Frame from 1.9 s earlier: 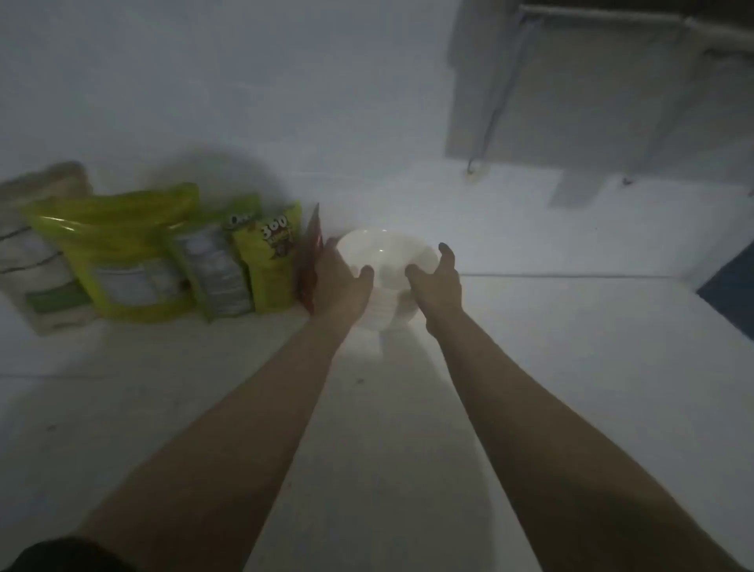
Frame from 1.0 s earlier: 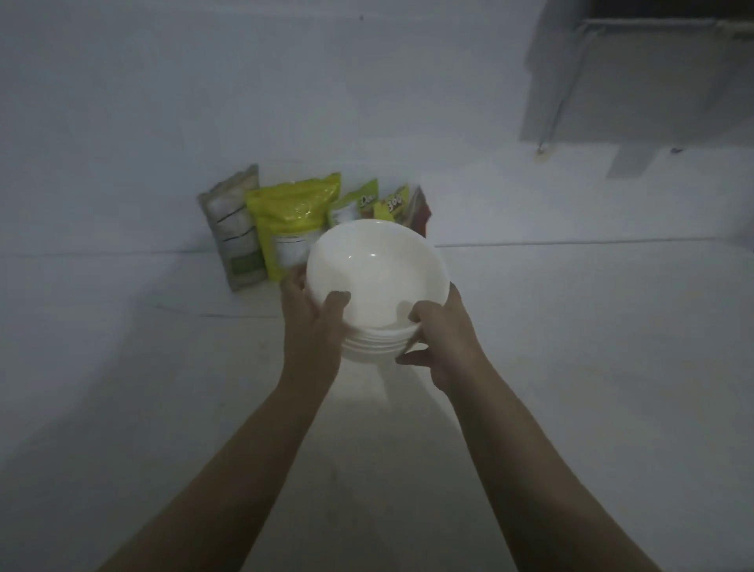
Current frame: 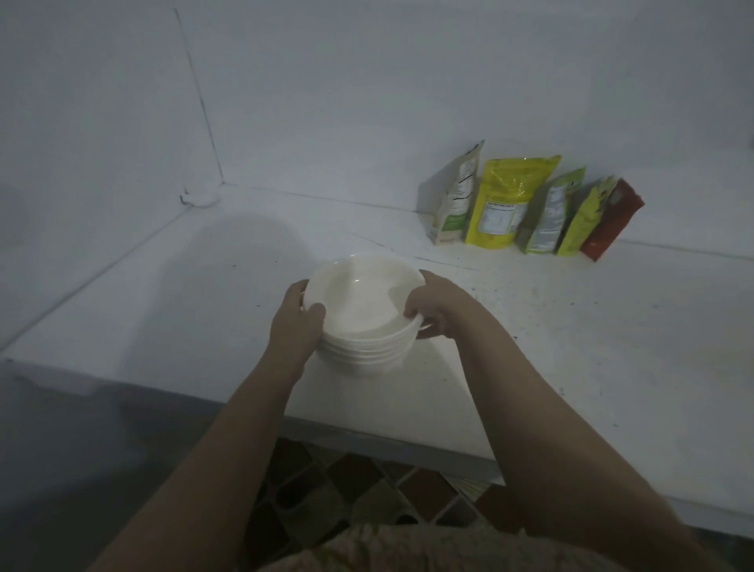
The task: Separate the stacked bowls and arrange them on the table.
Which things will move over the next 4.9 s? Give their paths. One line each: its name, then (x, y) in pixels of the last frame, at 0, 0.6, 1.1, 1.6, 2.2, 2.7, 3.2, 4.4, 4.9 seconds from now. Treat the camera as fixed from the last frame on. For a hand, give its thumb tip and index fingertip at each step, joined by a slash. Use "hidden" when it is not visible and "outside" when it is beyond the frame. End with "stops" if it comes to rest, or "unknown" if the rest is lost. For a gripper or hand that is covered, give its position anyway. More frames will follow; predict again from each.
small white bowl: (364, 297) (372, 265) (534, 278) (631, 310) (732, 310) stops
small white bowl: hidden hidden hidden hidden (642, 303) (607, 299) (617, 278) (611, 283) (611, 283)
small white bowl: hidden hidden hidden hidden hidden hidden (590, 300) (501, 188) (464, 250)
small white bowl: hidden hidden hidden hidden hidden hidden hidden (405, 187) (351, 244)
left hand: (319, 303)/(316, 281) (329, 261)/(325, 255) (506, 256)/(501, 250) (620, 275)/(604, 285) (626, 272)/(610, 284) (581, 280)/(569, 286) (522, 286)/(509, 292) (364, 174)/(353, 173) (327, 238)/(307, 232)
right hand: (414, 314)/(396, 287) (434, 286)/(421, 220) (582, 314)/(596, 263) (728, 324)/(716, 303) outside (669, 312)/(653, 294) (649, 302)/(642, 291) (517, 226)/(523, 203) (469, 276)/(488, 275)

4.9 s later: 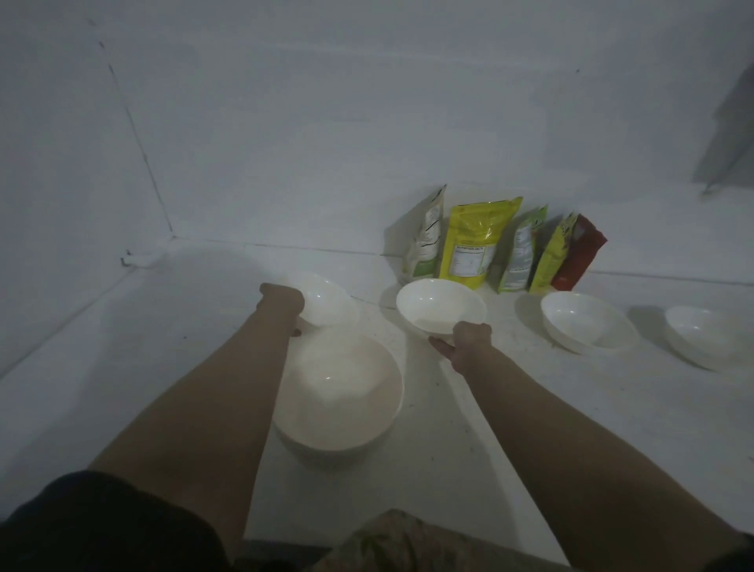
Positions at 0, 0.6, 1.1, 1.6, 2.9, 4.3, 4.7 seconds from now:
large white bowl: hidden hidden (336, 416) (411, 417) (390, 380) (383, 375) (383, 375)
large white bowl: hidden hidden (350, 403) (456, 408) (464, 342) (656, 350) (591, 372)
large white bowl: (338, 390) (338, 390) (376, 372) (471, 403) (519, 328) (683, 339) (733, 354)
left hand: (290, 299)/(268, 292) (286, 326)/(279, 326) (321, 348)/(341, 338) (457, 347)/(446, 324) (376, 346)/(375, 315) (688, 370)/(649, 336) (548, 363)/(539, 353)
right hand: (447, 331)/(466, 326) (411, 340)/(406, 334) (415, 368)/(410, 350) (466, 339)/(440, 348) (477, 353)/(470, 338) (742, 380)/(704, 376) outside/(744, 375)

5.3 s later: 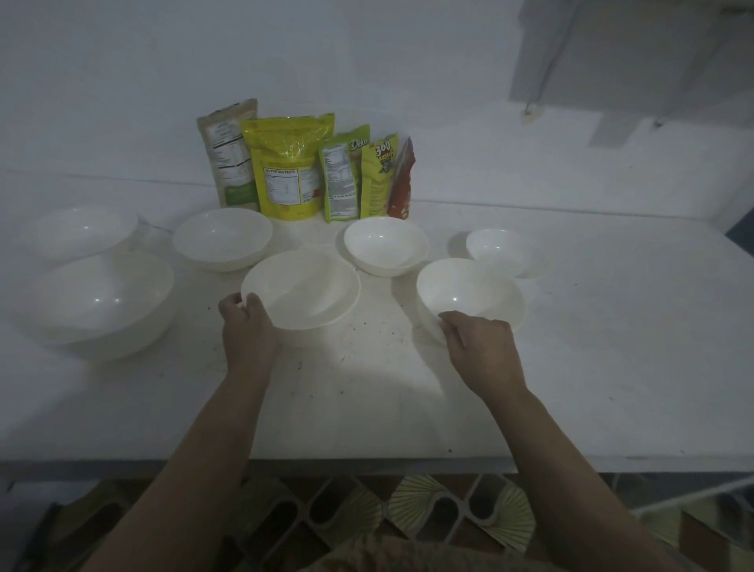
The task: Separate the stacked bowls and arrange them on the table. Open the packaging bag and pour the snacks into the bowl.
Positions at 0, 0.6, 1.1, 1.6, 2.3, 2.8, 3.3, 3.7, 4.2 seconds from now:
large white bowl: (300, 294) (250, 276) stops
jackfruit chips pouch: (230, 154) (230, 154) (230, 154) (227, 143) outside outside outside outside outside
left hand: (248, 293)/(238, 294) (223, 252)/(216, 229) (158, 150)/(166, 149) (216, 152)/(241, 158) outside outside outside outside outside
right hand: (450, 322)/(446, 327) (305, 245)/(291, 231) (213, 161)/(224, 153) (215, 149)/(236, 144) outside outside outside outside outside

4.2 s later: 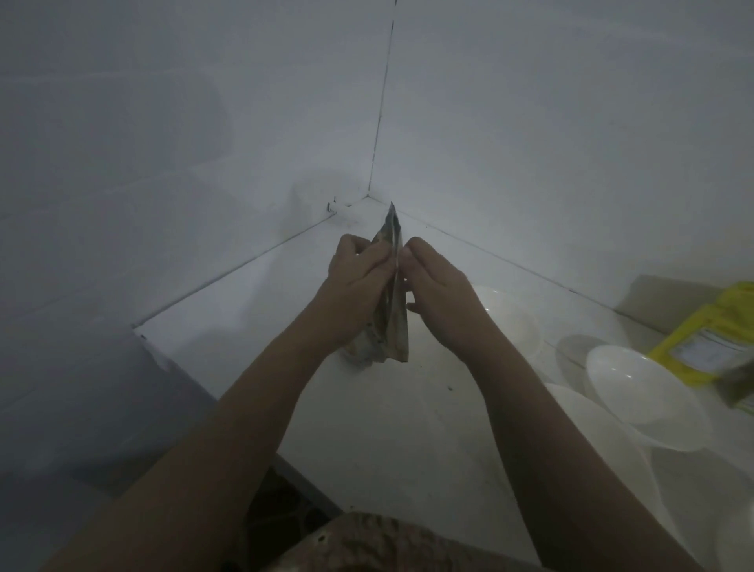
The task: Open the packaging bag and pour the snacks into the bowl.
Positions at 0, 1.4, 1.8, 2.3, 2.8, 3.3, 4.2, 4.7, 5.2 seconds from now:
jackfruit chips pouch: (389, 292) (484, 233) (498, 238) (486, 248) (481, 238) (478, 231) (467, 226) stops
left hand: (390, 246)/(387, 255) (417, 206)/(426, 222) (443, 211)/(452, 213) (439, 202)/(448, 207) (435, 185)/(442, 196) (432, 180)/(441, 188) (421, 178)/(429, 184) (417, 177)/(424, 182) (414, 176)/(422, 183)
right hand: (402, 242)/(404, 275) (552, 216)/(535, 233) (539, 250)/(541, 268) (531, 263)/(531, 266) (535, 253)/(530, 256) (534, 253)/(527, 259) (529, 245)/(522, 252) (527, 239)/(521, 246) (528, 237)/(521, 243)

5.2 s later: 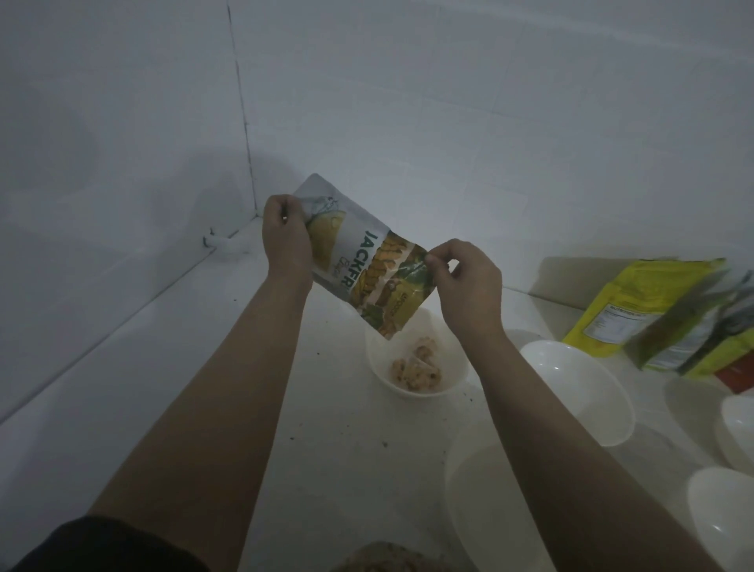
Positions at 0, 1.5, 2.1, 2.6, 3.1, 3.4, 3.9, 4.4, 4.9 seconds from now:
jackfruit chips pouch: (359, 256) (360, 251) (359, 252) (409, 258) (560, 305) (557, 316) (557, 313) (569, 319) (604, 327)
left hand: (291, 201)/(301, 210) (290, 199)/(299, 208) (288, 203)/(297, 210) (338, 211)/(348, 220) (491, 247)/(503, 256) (500, 250)/(504, 258) (505, 245)/(509, 258) (539, 248)/(537, 259) (608, 257)/(596, 261)
right hand: (433, 257)/(427, 265) (434, 255)/(427, 260) (435, 249)/(427, 254) (499, 249)/(489, 248) (654, 322)/(640, 319) (633, 342)/(624, 342) (630, 338)/(621, 341) (619, 329)/(602, 315) (637, 249)/(621, 251)

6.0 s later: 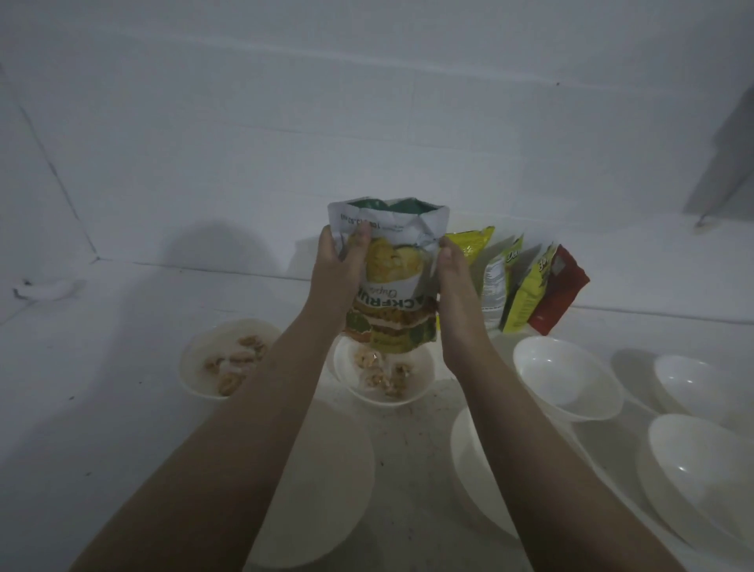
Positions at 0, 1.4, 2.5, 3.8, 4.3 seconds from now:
jackfruit chips pouch: (390, 275) (382, 279) outside outside outside
left hand: (365, 223)/(363, 222) (351, 244)/(362, 238) outside outside outside
right hand: (453, 244)/(444, 230) (394, 269)/(400, 261) outside outside outside

